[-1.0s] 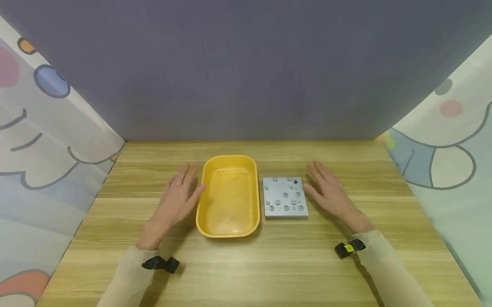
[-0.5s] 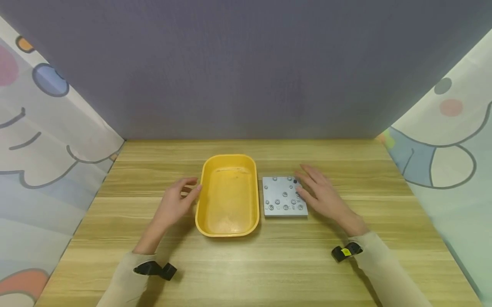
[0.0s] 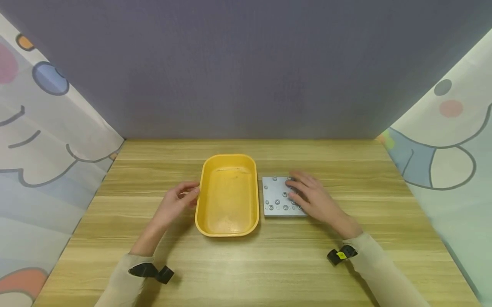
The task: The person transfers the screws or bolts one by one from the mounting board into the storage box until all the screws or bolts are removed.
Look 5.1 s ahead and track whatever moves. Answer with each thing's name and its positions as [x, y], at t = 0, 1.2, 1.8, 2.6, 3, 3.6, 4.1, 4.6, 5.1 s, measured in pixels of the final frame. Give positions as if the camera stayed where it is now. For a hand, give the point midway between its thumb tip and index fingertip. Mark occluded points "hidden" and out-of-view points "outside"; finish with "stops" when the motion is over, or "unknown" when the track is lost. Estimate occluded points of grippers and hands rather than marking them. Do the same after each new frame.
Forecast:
silver bolt: [284, 194] [285, 195] [284, 195] [284, 194] [283, 194] [280, 192] [276, 190] [272, 190] [267, 188]
left hand: [195, 189] [198, 198] [198, 200] stops
right hand: [289, 191] [285, 200] [285, 199] [286, 198] [286, 197] [282, 194] [277, 194] [274, 193] [268, 192]

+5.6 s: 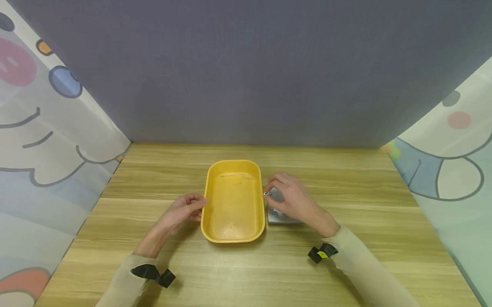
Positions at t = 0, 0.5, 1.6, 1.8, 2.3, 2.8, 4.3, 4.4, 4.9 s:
silver bolt: [265, 194] [260, 196] [251, 202] [249, 203] [248, 208] hidden [242, 212] stops
right hand: [266, 197] [259, 200] [248, 207] [246, 206] [247, 209] [241, 208] [239, 213] [239, 213] [242, 208]

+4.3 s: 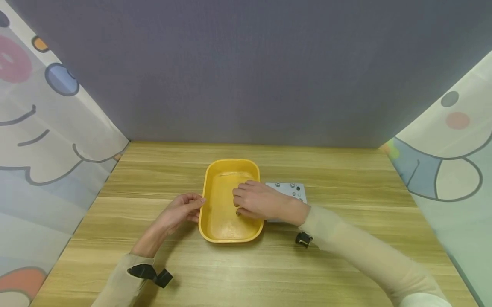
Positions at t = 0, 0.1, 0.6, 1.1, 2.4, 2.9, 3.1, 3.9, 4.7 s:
left hand: [202, 206] [202, 206] [202, 205] [199, 202] [223, 247] stops
right hand: [237, 212] [237, 213] [241, 208] [249, 209] [266, 219] [268, 218] [270, 218] stops

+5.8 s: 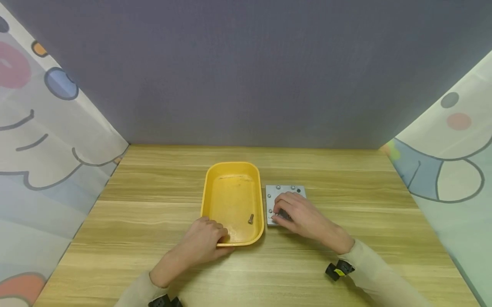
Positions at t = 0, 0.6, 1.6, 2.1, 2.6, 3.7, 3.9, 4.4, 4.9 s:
silver bolt: [276, 214] [274, 212] [268, 205] [261, 203] [256, 201] [245, 207] hidden hidden hidden
right hand: [274, 220] [274, 217] [265, 209] [259, 207] [253, 205] [243, 210] [241, 209] [241, 213] [241, 215]

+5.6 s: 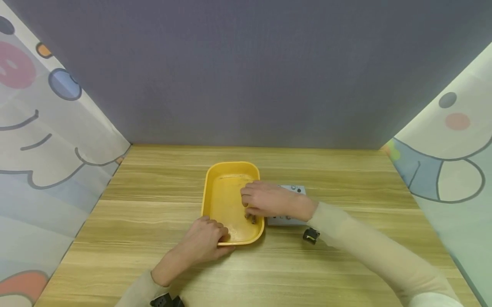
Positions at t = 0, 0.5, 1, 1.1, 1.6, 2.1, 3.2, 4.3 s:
right hand: [245, 214] [248, 211] [253, 211] [254, 211] [259, 210] [265, 209] [271, 211] [270, 216]

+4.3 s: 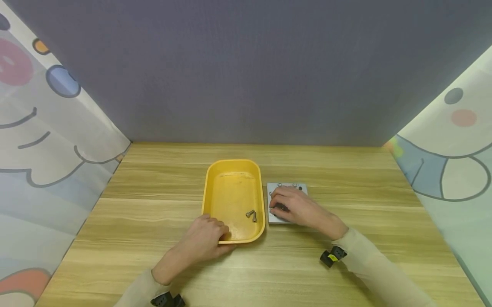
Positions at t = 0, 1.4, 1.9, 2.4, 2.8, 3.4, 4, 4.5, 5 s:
small silver bolt: [271, 208] [272, 207] [271, 205] [269, 200] [261, 196] [253, 195] [248, 198] hidden hidden
right hand: [271, 214] [272, 213] [272, 210] [269, 204] [261, 199] [253, 200] [247, 202] [245, 206] [243, 208]

